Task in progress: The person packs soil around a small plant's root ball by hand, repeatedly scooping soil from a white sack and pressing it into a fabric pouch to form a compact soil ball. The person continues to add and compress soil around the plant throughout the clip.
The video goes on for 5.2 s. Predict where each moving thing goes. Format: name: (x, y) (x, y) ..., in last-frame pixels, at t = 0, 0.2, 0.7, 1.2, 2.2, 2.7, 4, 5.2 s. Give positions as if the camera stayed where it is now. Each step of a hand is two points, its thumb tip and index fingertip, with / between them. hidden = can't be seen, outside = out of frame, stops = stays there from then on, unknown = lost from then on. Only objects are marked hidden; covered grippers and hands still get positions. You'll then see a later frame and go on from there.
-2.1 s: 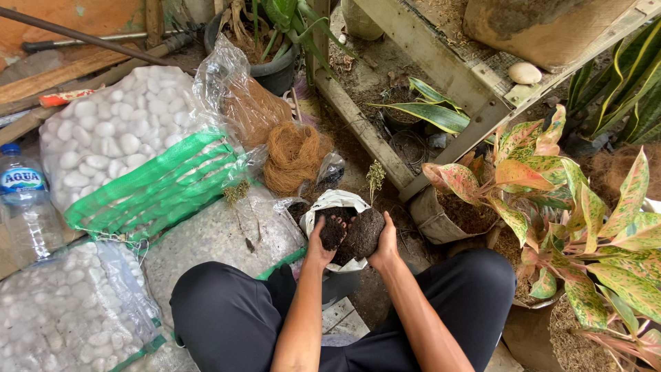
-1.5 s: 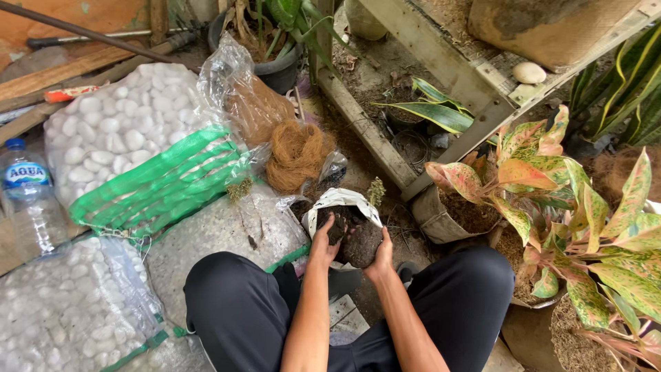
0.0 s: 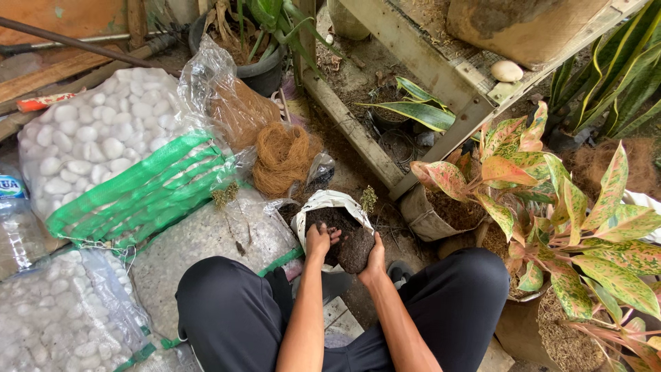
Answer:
left hand: (323, 222)/(327, 222) (327, 229)/(322, 213) (354, 263)/(346, 241) (352, 251)/(350, 248) (344, 264)/(336, 231) (336, 243)/(330, 236) (343, 257)/(341, 229) (329, 231)/(333, 230)

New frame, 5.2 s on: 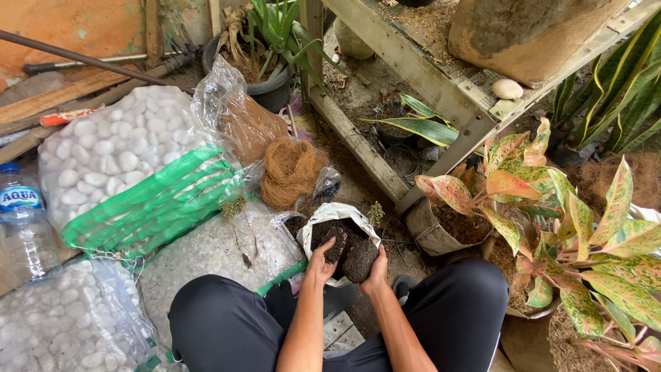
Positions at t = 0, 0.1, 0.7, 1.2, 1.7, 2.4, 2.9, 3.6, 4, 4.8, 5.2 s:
small plant with soil root ball: (360, 258) (360, 258) (360, 258) (359, 253) (357, 251) (359, 251) (357, 249) stops
left hand: (334, 239)/(338, 238) (335, 241)/(339, 236) (321, 234)/(329, 232) (319, 227)/(335, 223) (333, 230)/(347, 226) (353, 236)/(355, 228) (343, 226)/(349, 219) (350, 228)/(352, 225) (349, 229)/(354, 227) (357, 232)/(362, 227) (358, 232)/(362, 228)
right hand: (381, 245)/(358, 243) (381, 245)/(358, 243) (381, 243)/(358, 241) (380, 239)/(359, 236) (376, 236)/(355, 234) (372, 235)/(353, 237) (373, 236)/(355, 235) (369, 231)/(353, 234) stops

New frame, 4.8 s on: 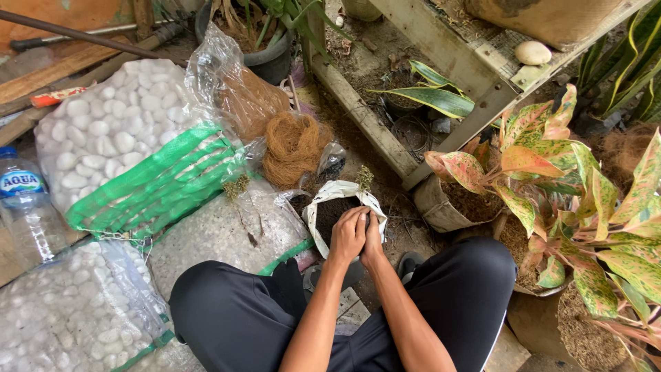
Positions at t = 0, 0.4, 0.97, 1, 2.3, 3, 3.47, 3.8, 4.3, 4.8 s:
small plant with soil root ball: (362, 227) (363, 228) (357, 230) (357, 230) (353, 238) (352, 238) (349, 238) (354, 236) (359, 227) (360, 202)
left hand: (361, 215)/(366, 209) (362, 215)/(366, 210) (353, 203)/(353, 202) (353, 203)/(354, 202) (349, 204)/(356, 212) (348, 205)/(361, 219) (335, 203)/(339, 204) (343, 205)/(350, 207) (353, 178)/(354, 182) (364, 161)/(360, 165)
right hand: (372, 213)/(357, 213) (372, 214)/(357, 213) (369, 215)/(359, 218) (369, 215)/(357, 219) (367, 219)/(354, 222) (367, 220)/(350, 224) (366, 221)/(348, 224) (370, 219)/(350, 221) (375, 207)/(349, 206) (378, 185)/(348, 186)

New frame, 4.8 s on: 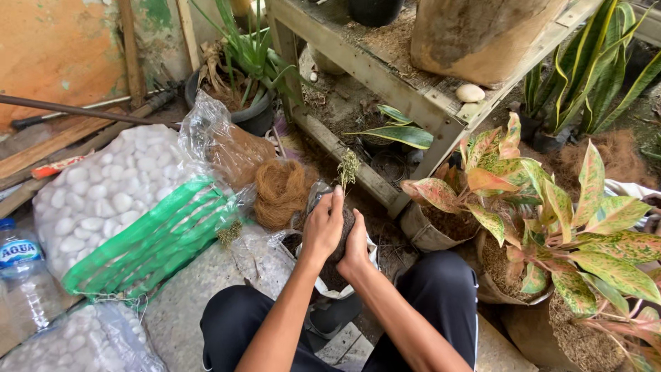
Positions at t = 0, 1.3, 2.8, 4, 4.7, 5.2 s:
small plant with soil root ball: (340, 229) (344, 235) (346, 237) (347, 234) (345, 232) (354, 221)
left hand: (337, 191)/(336, 195) (345, 200)/(328, 185) (368, 228)/(358, 202) (337, 206)/(343, 211) (340, 193)/(323, 186) (367, 206)/(360, 182)
right hand: (355, 211)/(329, 215) (364, 213)/(349, 213) (361, 218)/(356, 208) (360, 219)/(345, 223) (358, 208)/(345, 207) (371, 196)/(356, 191)

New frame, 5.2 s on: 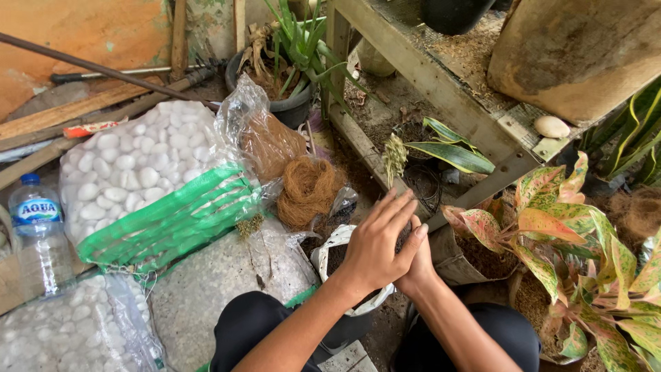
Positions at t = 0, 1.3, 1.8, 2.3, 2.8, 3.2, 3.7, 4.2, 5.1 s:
small plant with soil root ball: (397, 240) (391, 238) (384, 242) stops
left hand: (422, 231)/(413, 201) (414, 219)/(386, 175) (395, 201)/(382, 213) (394, 195)/(377, 181) (404, 210)/(388, 194) (383, 189)/(382, 190) (385, 194)/(389, 197) (391, 197)/(381, 189) (398, 204)/(379, 198)
right hand: (415, 215)/(398, 206) (415, 223)/(401, 222) (402, 223)/(380, 229) (405, 219)/(393, 214) (410, 215)/(389, 211) (406, 218)/(382, 213) (409, 224)/(398, 217) (409, 221)/(393, 217) (405, 222)/(391, 211)

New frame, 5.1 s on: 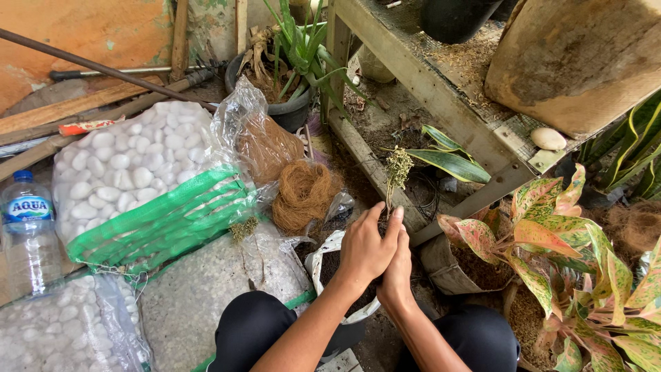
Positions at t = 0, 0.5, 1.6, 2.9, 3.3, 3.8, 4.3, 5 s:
left hand: (397, 212)/(378, 205) (390, 219)/(391, 227) (405, 236)/(408, 220) (366, 202)/(374, 200) (366, 202)/(374, 201) (357, 198)/(374, 200) (352, 196)/(372, 199) (353, 198)/(377, 203)
right hand: (404, 230)/(390, 218) (402, 230)/(385, 225) (400, 229)/(385, 222) (397, 218)/(373, 221) (384, 223)/(371, 225) (378, 226)/(368, 227) (372, 234)/(367, 226) (410, 215)/(369, 223)

